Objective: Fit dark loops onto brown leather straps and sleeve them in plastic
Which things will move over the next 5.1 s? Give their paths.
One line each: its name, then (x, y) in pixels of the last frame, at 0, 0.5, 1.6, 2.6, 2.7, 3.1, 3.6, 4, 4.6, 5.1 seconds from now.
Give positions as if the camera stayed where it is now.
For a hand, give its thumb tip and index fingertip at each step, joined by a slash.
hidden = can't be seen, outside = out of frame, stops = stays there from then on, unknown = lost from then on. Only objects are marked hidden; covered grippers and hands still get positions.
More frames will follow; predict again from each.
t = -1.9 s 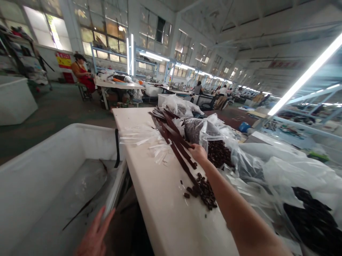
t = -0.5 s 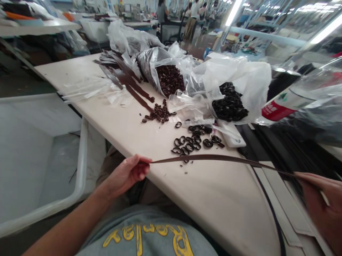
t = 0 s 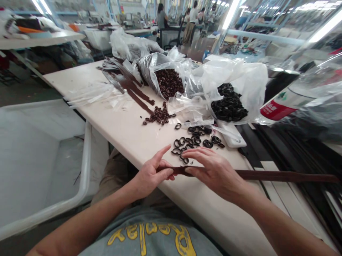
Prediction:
brown leather strap: (248, 175) (214, 158) (218, 153) (225, 153) (225, 154) (226, 159) (211, 169) (212, 173) (220, 172) (216, 168)
small dark loop: hidden hidden hidden (158, 134) (157, 135) (155, 141) (157, 145) (155, 148) (148, 148) (156, 152)
left hand: (174, 171)/(171, 146) (147, 144)/(145, 131) (157, 150)/(161, 150) (157, 134)/(157, 130) (157, 134)/(158, 129) (156, 145)/(157, 137) (154, 143)/(155, 138) (155, 148)/(155, 144) (147, 149)/(148, 146) (156, 153)/(157, 149)
right hand: (187, 165)/(182, 158) (155, 154)/(154, 150) (163, 148)/(164, 152) (170, 139)/(169, 142) (168, 140)/(169, 143) (165, 145)/(165, 149) (160, 149)/(160, 147) (159, 153)/(165, 159) (159, 157)/(164, 161) (157, 158)/(162, 158)

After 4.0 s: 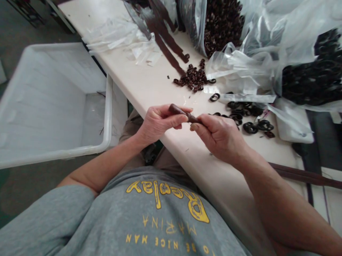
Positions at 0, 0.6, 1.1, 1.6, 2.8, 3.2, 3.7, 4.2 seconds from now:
brown leather strap: (278, 171) (280, 171) (273, 163) (203, 109) hidden hidden outside (231, 139)
small dark loop: (189, 117) (178, 116) (188, 123) (180, 102) hidden hidden hidden hidden
clear plastic sleeve: hidden hidden hidden hidden (254, 89) (273, 98) hidden (102, 122)
left hand: (190, 117)/(188, 112) (178, 116)/(178, 114) (189, 124)/(188, 120) (184, 104)/(183, 98) (241, 102)/(241, 97) (254, 85)/(247, 89) unknown
right hand: (191, 125)/(194, 133) (187, 130)/(191, 135) (184, 130)/(189, 131) (193, 125)/(193, 113) unknown

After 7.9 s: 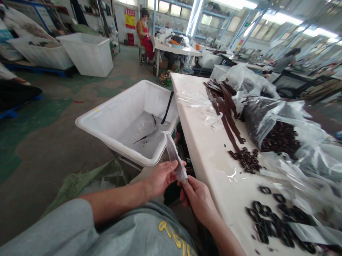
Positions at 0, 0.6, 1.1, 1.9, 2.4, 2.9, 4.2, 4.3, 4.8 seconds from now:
brown leather strap: (185, 186) (190, 191) (200, 189) (223, 214) outside outside outside outside outside
clear plastic sleeve: (174, 156) (180, 160) (190, 172) (218, 200) outside outside outside outside outside
left hand: (177, 158)/(182, 160) (181, 156)/(184, 158) (196, 168)/(196, 165) (217, 170)/(213, 176) (202, 132)/(208, 139) (294, 234)/(291, 239) (272, 203)/(260, 207) (261, 188)/(252, 191) (238, 156)/(239, 157)
right hand: (181, 177)/(179, 187) (186, 186)/(185, 197) (198, 189)/(194, 201) (222, 215)/(210, 213) outside outside (270, 209)/(262, 205) (271, 209)/(262, 207) (271, 207)/(264, 208)

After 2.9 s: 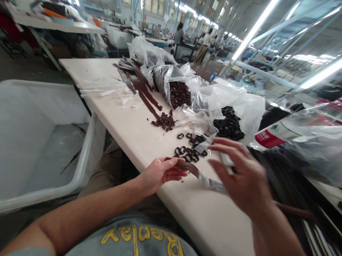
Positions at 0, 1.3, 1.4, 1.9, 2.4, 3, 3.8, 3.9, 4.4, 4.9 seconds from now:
brown leather strap: (220, 187) (220, 183) (220, 184) (219, 183) (224, 185) (225, 191) (222, 191) (219, 188) (199, 177) (174, 158)
clear plastic sleeve: (216, 186) (226, 186) (228, 187) (227, 186) (232, 188) (233, 193) (232, 196) (230, 194) (225, 192) (172, 157)
small dark loop: hidden hidden hidden (157, 122) (169, 142) (172, 150) (168, 149) (162, 144) (161, 145) (152, 138)
left hand: (180, 159)/(184, 162) (172, 146)/(169, 154) (167, 140)/(165, 145) (156, 123)/(158, 124) (170, 140)/(171, 143) (174, 152)/(174, 146) (167, 149)/(167, 145) (162, 144)/(161, 140) (161, 144)/(160, 141) (153, 137)/(153, 134)
right hand: (198, 162)/(198, 152) (173, 151)/(171, 151) (174, 150)/(172, 152) (175, 149)/(174, 152) (178, 146)/(176, 149) (173, 153)/(174, 156) (168, 157)/(170, 157) (167, 157)/(171, 158) (166, 157)/(172, 159) (169, 161)/(174, 159)

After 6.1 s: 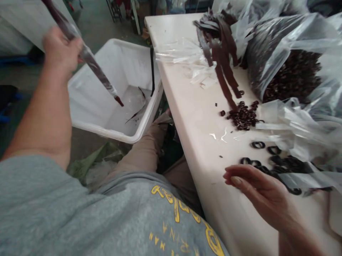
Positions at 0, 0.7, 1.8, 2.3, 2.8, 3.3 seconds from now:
large white plastic bin: (118, 92) (107, 92) (105, 100) (102, 101) (71, 102) (63, 82)
right hand: (232, 179)/(226, 172) (219, 180)/(214, 178) (146, 128)/(154, 117) (140, 121)/(146, 117) (129, 106)/(134, 99) (168, 129)/(169, 128)

